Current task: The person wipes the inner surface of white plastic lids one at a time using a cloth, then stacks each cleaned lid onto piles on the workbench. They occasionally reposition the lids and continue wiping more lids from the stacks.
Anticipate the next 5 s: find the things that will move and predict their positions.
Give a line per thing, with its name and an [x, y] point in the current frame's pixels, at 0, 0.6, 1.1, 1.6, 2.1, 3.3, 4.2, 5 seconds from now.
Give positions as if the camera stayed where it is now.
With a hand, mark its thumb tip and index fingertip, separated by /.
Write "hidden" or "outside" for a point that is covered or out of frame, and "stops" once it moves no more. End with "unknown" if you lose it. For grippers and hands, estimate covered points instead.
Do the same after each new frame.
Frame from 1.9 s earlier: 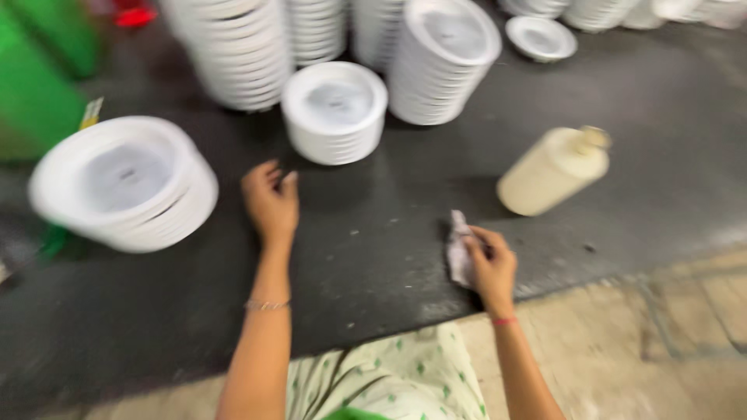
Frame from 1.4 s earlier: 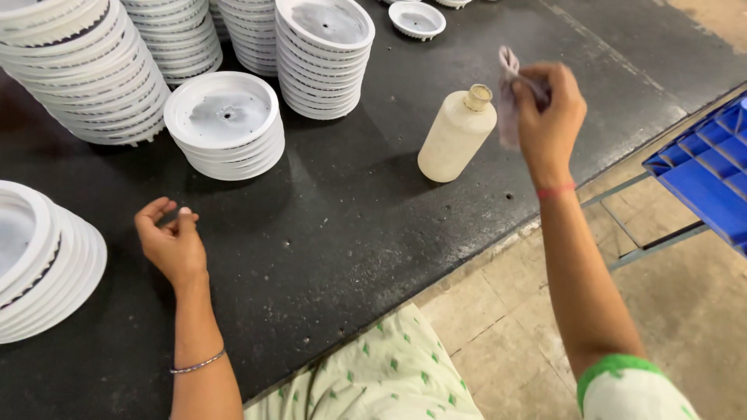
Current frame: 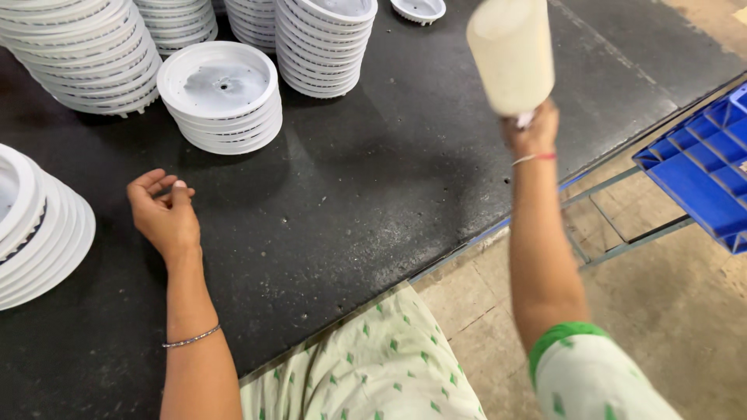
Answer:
pale lilac cloth: [524, 119] [512, 15] [504, 48] [397, 99] [381, 139] [380, 141] [360, 142] [311, 169]
cream plastic bottle: [512, 56] [475, 85] [474, 103] [465, 103] stops
round white plastic lid: [217, 82] [217, 82] [217, 82] [217, 82] [217, 82] [272, 152] hidden [285, 215]
left hand: [182, 185]/[162, 173] [184, 179]/[170, 172] [189, 178]/[178, 169] [192, 181]/[180, 171] [184, 119]/[167, 125] [219, 127]/[211, 107] [282, 171]/[278, 155] [227, 227]/[230, 210]
right hand: [538, 82]/[529, 69] [513, 43]/[525, 29] [499, 54]/[504, 51] [406, 92]/[403, 83] [387, 127]/[386, 124] [384, 130]/[382, 125] [367, 132]/[365, 126] [317, 157]/[312, 145]

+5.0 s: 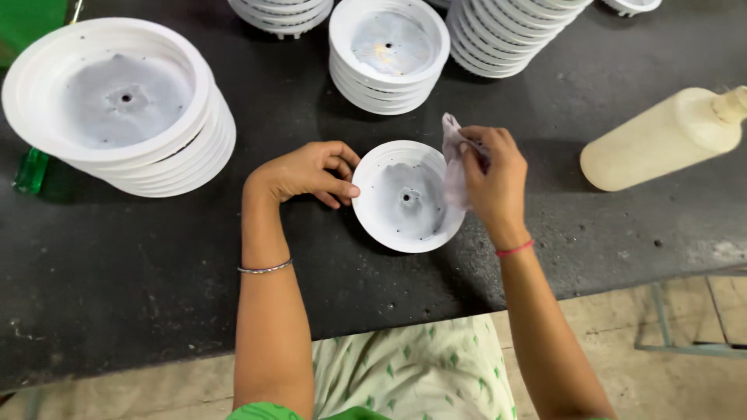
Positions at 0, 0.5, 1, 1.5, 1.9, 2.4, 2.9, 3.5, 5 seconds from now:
pale lilac cloth: [455, 161] [370, 147] [380, 141] [376, 139] [437, 173] [367, 182] [360, 226] [463, 210] [451, 210]
round white plastic lid: [407, 196] [416, 193] [417, 193] [417, 192] [416, 189] [420, 187] [415, 185] [408, 189] [405, 195]
left hand: [355, 192]/[358, 173] [364, 195]/[362, 180] [367, 193]/[367, 179] [365, 190]/[366, 178] [366, 186]/[366, 175] [344, 129]/[359, 135] [374, 170]/[375, 147] [373, 163]/[378, 141] [378, 160]/[383, 148]
right hand: [467, 150]/[467, 136] [386, 160]/[372, 145] [392, 154]/[380, 140] [386, 160]/[374, 147] [444, 148]/[440, 138] [378, 181]/[361, 172] [396, 241]/[367, 229] [475, 208]/[461, 200] [469, 211]/[455, 205]

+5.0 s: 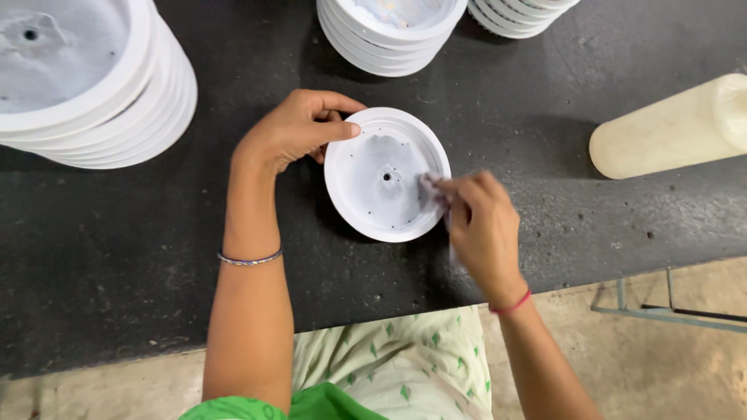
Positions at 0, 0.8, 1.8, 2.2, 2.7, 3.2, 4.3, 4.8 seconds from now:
pale lilac cloth: [437, 194] [320, 165] [519, 194] [517, 195] [517, 190] [509, 188] [499, 195] [498, 196]
round white plastic lid: [388, 174] [397, 173] [397, 180] [397, 180] [417, 164] outside [50, 67] [50, 67]
round white plastic lid: [397, 6] [397, 6] [397, 6] [397, 6] [397, 6] [397, 6] outside outside
left hand: [358, 132]/[365, 115] [331, 67]/[346, 90] [325, 92]/[324, 90] [324, 134]/[316, 136] [357, 161]/[340, 167] outside outside outside
right hand: [457, 197]/[442, 189] [352, 179]/[325, 173] [536, 184]/[539, 174] [535, 182]/[537, 170] [532, 183]/[536, 169] [524, 174]/[526, 168] [512, 182]/[516, 169] [511, 183]/[515, 168]

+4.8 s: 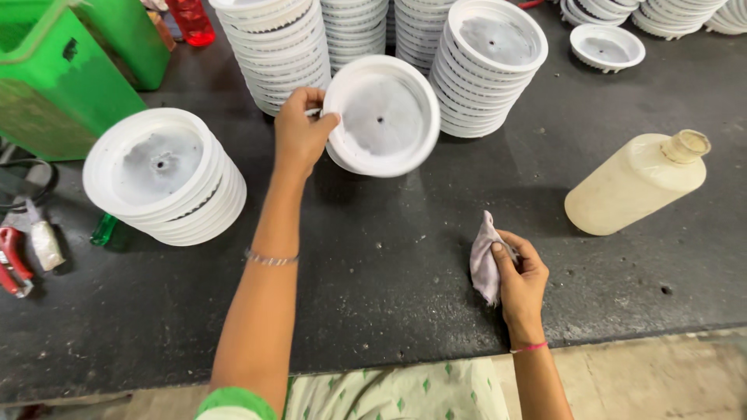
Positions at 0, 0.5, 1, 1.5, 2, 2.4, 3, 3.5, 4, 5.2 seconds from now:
pale lilac cloth: [486, 259] [491, 259] [423, 276] [415, 272] [421, 247] [416, 222] [415, 220] [416, 214] hidden [332, 250]
round white plastic lid: [381, 115] [381, 253] [386, 254] [385, 258] [384, 256] [384, 250] [383, 250] [384, 247] [385, 237] [396, 242]
left hand: [335, 117]/[327, 101] [361, 208]/[365, 203] [376, 213]/[372, 209] [378, 216]/[374, 209] [377, 213]/[373, 209] [375, 210]/[370, 205] [375, 211]/[368, 203] [373, 197]/[365, 203] [343, 177]/[337, 179] [368, 203]/[362, 202]
right hand: [494, 246]/[496, 233] [500, 245]/[503, 234] [432, 277]/[424, 265] [438, 278]/[425, 273] [441, 255]/[430, 252] [434, 226]/[421, 225] [434, 229]/[422, 225] [426, 224]/[421, 217] [361, 213]/[354, 207] [351, 248]/[330, 246]

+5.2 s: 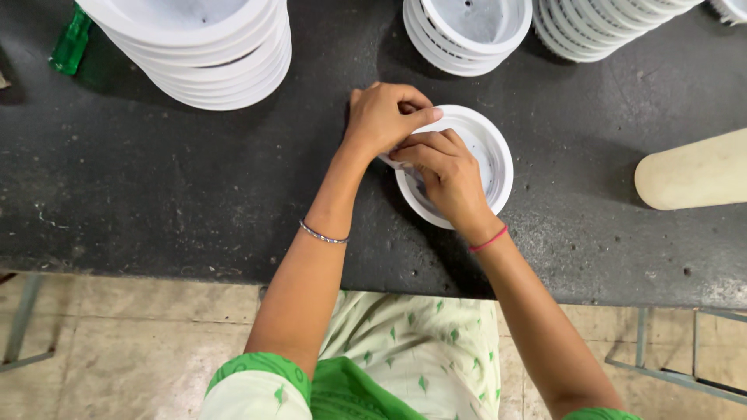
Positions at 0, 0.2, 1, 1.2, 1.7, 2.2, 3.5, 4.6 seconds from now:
pale lilac cloth: [393, 162] [393, 186] [464, 210] [497, 168] [494, 151] [481, 191] [545, 215] [540, 218]
round white plastic lid: [453, 167] [452, 163] [444, 161] [444, 160] [441, 159] [434, 165] [451, 163] outside
left hand: [437, 114]/[425, 109] [431, 121]/[423, 114] [423, 112]/[438, 101] [439, 111]/[441, 97] [435, 112]/[436, 96] [429, 117]/[432, 102] [412, 140]/[391, 136] outside/[56, 11]
right hand: [415, 165]/[395, 157] [427, 198]/[403, 193] [482, 232]/[470, 218] [511, 189]/[504, 176] [512, 168]/[500, 160] [502, 210]/[487, 197] [560, 199]/[563, 192] [556, 201]/[562, 190]

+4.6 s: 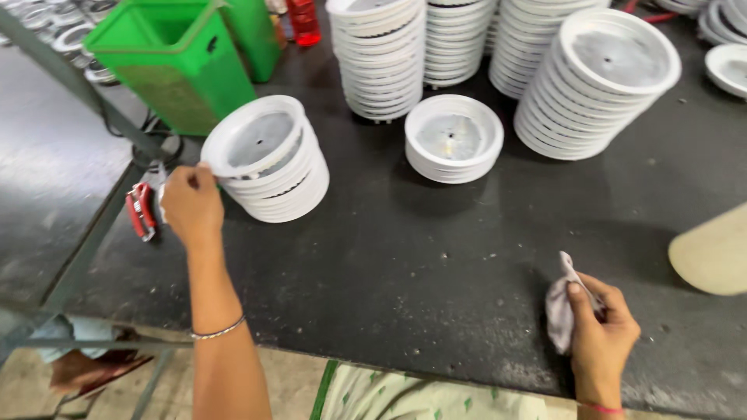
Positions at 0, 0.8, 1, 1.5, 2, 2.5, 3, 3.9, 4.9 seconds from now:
pale lilac cloth: [563, 306] [554, 305] [553, 305] [558, 306] [563, 306] [466, 312] [481, 253] [477, 239] [414, 224]
round white plastic lid: [454, 131] [448, 132] [448, 129] [437, 226] [439, 278] [442, 280] [444, 281] [445, 280] [436, 279]
left hand: [204, 164]/[202, 179] [414, 134]/[402, 133] [414, 131]/[409, 126] [421, 184]/[422, 164] [421, 199]/[429, 197] [437, 239]/[436, 228] [441, 237]/[437, 228] [427, 203]/[424, 202] [414, 205]/[412, 202]
right hand: [574, 287]/[580, 276] [564, 285]/[567, 276] [561, 285]/[564, 274] [569, 288]/[574, 278] [574, 286]/[577, 279] [485, 329]/[475, 313] [497, 263]/[488, 259] [481, 249]/[480, 241] [414, 251]/[408, 228]

